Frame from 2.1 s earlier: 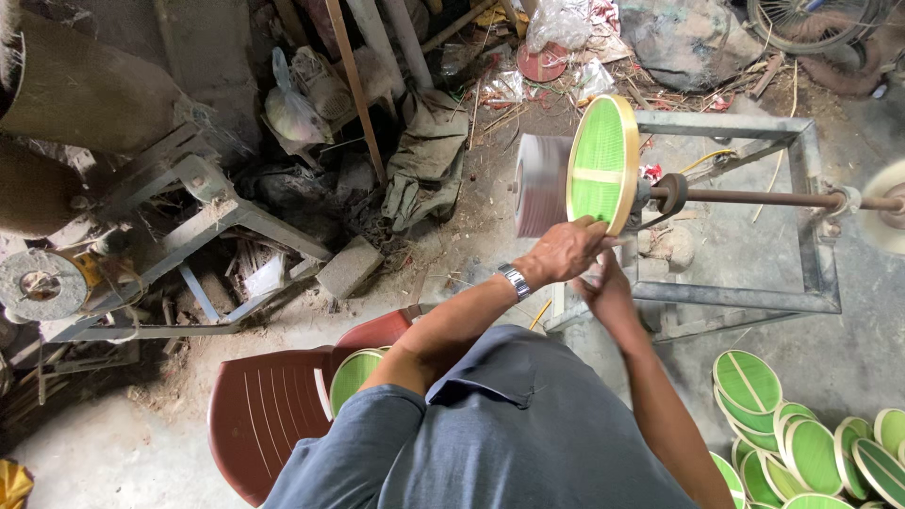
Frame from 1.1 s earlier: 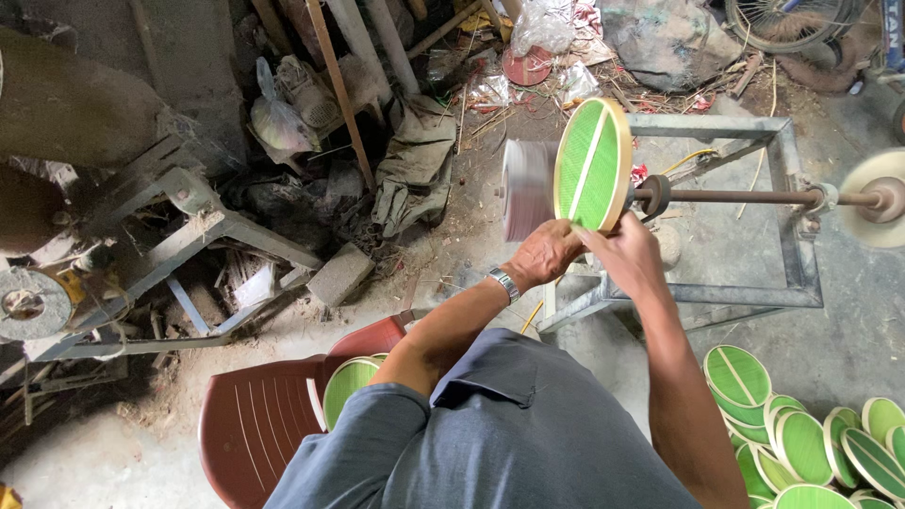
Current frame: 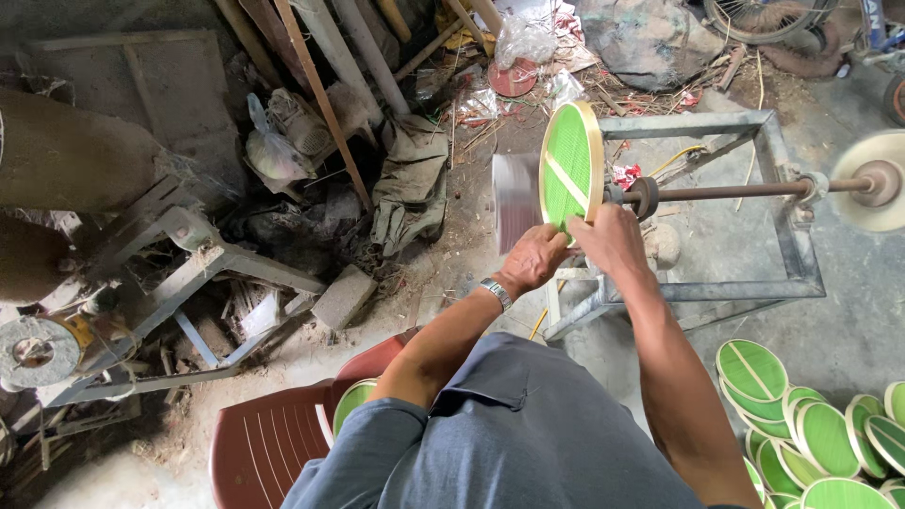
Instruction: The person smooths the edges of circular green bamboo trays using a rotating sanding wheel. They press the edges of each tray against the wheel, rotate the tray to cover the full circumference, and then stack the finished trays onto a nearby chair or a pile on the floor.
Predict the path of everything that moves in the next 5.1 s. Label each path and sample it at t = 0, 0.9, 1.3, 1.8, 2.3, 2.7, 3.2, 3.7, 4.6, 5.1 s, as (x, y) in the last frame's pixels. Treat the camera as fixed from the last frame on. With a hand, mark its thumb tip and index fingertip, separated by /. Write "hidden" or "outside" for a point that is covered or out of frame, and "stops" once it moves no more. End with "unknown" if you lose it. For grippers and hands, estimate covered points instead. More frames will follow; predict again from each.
left hand: (575, 255)/(563, 245) (571, 257)/(560, 227) (575, 239)/(569, 229) (574, 217)/(571, 204) (580, 256)/(580, 248) (599, 217)/(581, 222) (571, 255)/(564, 245) (602, 210)/(587, 222) (603, 210)/(580, 217) (569, 261)/(566, 245)
right hand: (572, 219)/(585, 224) (579, 222)/(587, 227) (597, 253)/(613, 220) (580, 222)/(589, 233) (575, 239)/(598, 208) (572, 236)/(581, 225) (578, 222)/(591, 223) (571, 239)/(578, 230) (559, 242)/(574, 219) (567, 231)/(576, 228)

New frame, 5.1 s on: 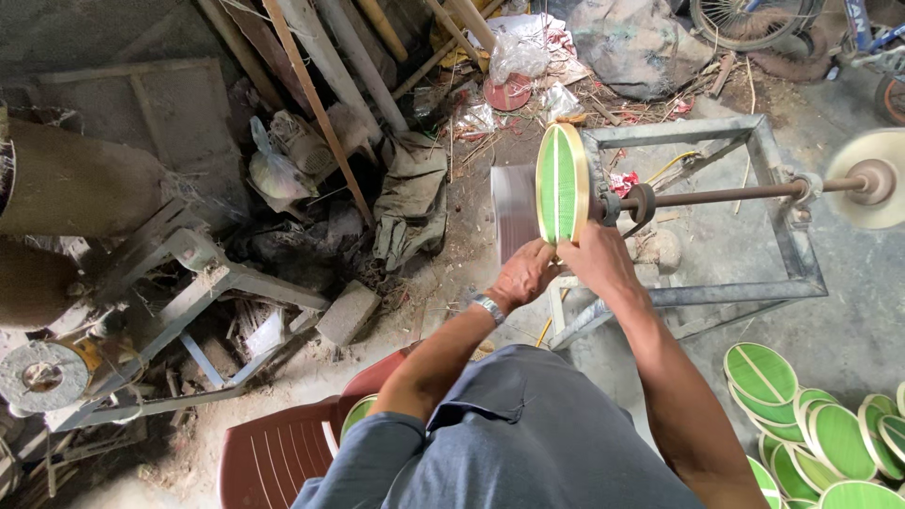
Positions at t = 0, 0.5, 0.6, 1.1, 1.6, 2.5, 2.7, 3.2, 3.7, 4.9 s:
round green bamboo tray: (561, 188) (569, 175) (570, 183) (567, 203) (549, 258) (544, 257) (557, 257) (533, 263) (542, 260) (552, 245)
left hand: (564, 267)/(560, 250) (589, 221)/(574, 229) (581, 223)/(572, 219) (573, 280)/(559, 266) (487, 247)/(480, 249) (483, 243)/(484, 243) (495, 254)/(484, 254) (476, 262)/(472, 256) (484, 253)/(477, 252) (498, 259)/(489, 258)
right hand: (559, 236)/(568, 234) (566, 253)/(576, 231) (566, 248)/(573, 241) (576, 243)/(581, 238) (593, 277)/(581, 270) (582, 266)/(589, 263) (592, 262)/(614, 250) (569, 258)/(581, 241) (574, 262)/(588, 240) (596, 261)/(619, 235)

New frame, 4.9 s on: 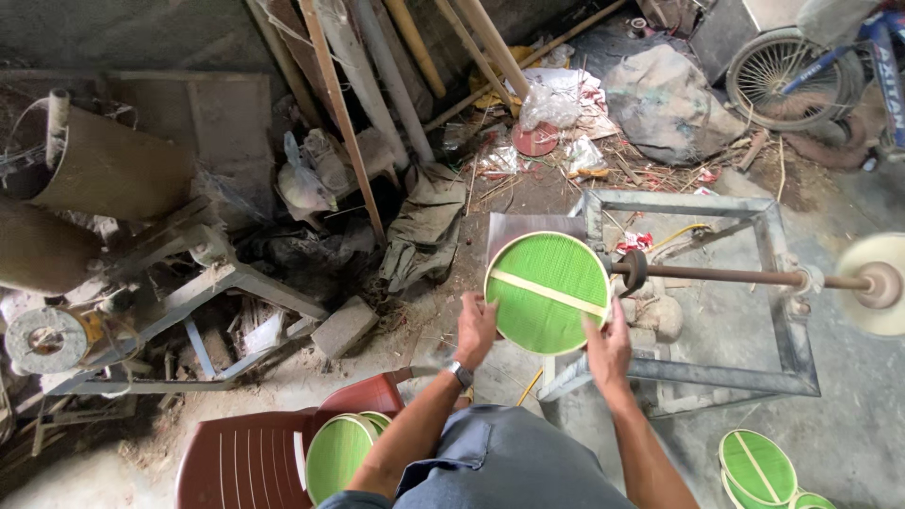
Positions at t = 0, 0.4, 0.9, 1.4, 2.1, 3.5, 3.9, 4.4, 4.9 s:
round green bamboo tray: (547, 293) (518, 299) (539, 298) (524, 285) (540, 290) (536, 311) (542, 292) (503, 278) (531, 249)
left hand: (492, 299)/(485, 297) (468, 296)/(458, 278) (487, 301)/(476, 294) (483, 304)/(471, 301) (493, 311)/(479, 299) (483, 294)/(482, 291) (500, 316)/(502, 318) (498, 330)/(504, 330) (521, 289)/(529, 300)
right hand: (588, 316)/(616, 293) (554, 316)/(580, 290) (558, 321)/(573, 292) unknown

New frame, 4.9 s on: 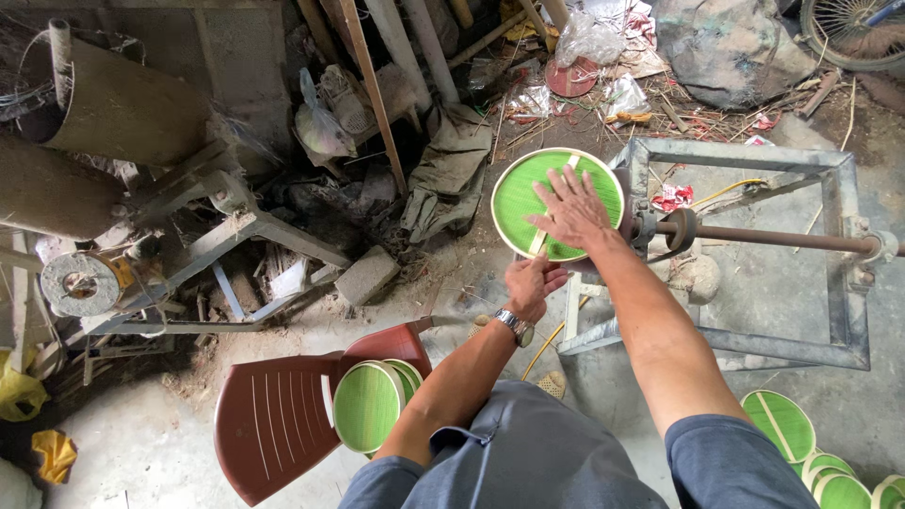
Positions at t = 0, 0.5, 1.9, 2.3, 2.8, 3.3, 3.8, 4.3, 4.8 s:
round green bamboo tray: (557, 205) (609, 222) (544, 254) (561, 261) (618, 227) (595, 250) (573, 264) (573, 260) (572, 253)
left hand: (542, 249)/(550, 261) (574, 268)/(580, 274) (509, 294)/(512, 291) (483, 256)/(485, 249) (580, 306)/(577, 286) (521, 267)/(532, 252) (515, 255)/(523, 259) (519, 279)/(525, 279) (515, 262)/(512, 264)
right hand: (527, 217)/(535, 181) (572, 231)/(595, 195) (516, 268)/(539, 231) (604, 266)/(619, 247) (647, 250)/(658, 253) (610, 296)/(619, 293) (574, 320)/(564, 304) (587, 306)/(646, 277) (600, 293)/(646, 261)

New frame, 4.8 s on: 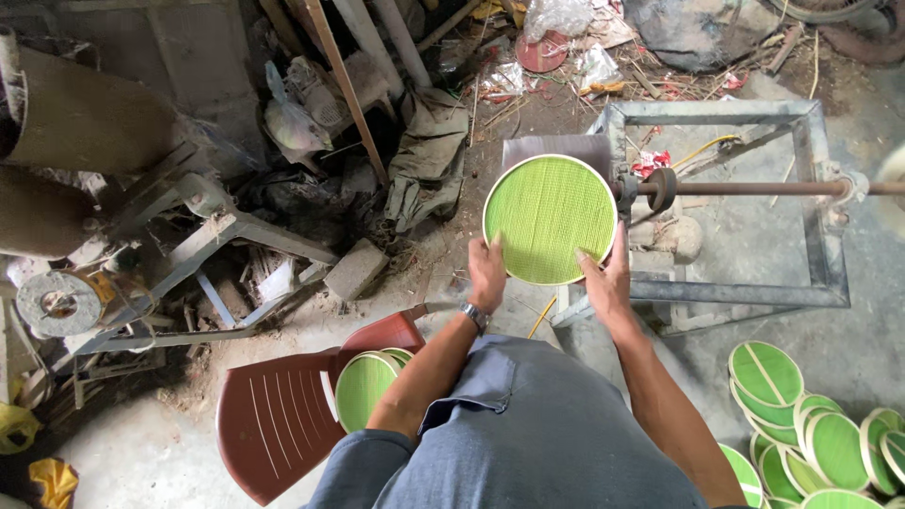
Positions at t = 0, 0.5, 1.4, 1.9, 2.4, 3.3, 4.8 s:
round green bamboo tray: (550, 221) (559, 229) (546, 219) (540, 231) (545, 233) (556, 238) (538, 230)
left hand: (498, 236)/(495, 239) (503, 239)/(494, 231) (491, 239)/(486, 224) (482, 245)/(480, 227) (473, 252)/(468, 227) (477, 257)/(470, 229) (460, 252)/(455, 227)
right hand: (579, 253)/(619, 219) (595, 252)/(630, 223) (588, 236)/(594, 214) (594, 226)/(610, 194) (612, 228)/(610, 193) (641, 221)/(630, 209) (620, 241)/(635, 220)

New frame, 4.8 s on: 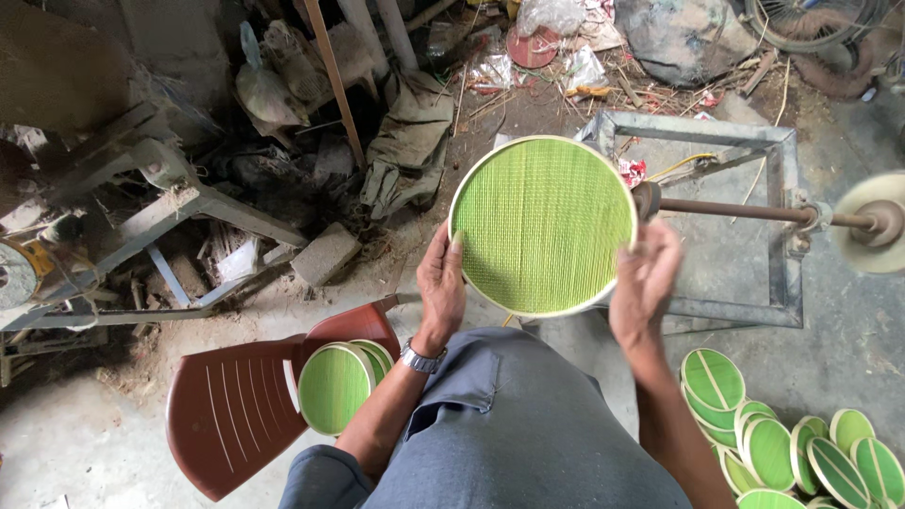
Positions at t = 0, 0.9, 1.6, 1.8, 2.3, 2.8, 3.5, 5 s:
left hand: (458, 242)/(454, 215) (503, 221)/(494, 221) (492, 238)/(488, 243) (484, 219)/(480, 221) (487, 218)/(485, 219) (487, 234)/(485, 230) (489, 232)/(489, 233) (491, 235)/(482, 221)
right hand: (628, 247)/(644, 225) (591, 251)/(615, 227) (590, 250)/(616, 222) (585, 252)/(606, 225) (590, 250)/(613, 224) (593, 252)/(610, 228) (581, 258)/(610, 224) (589, 253)/(614, 223)

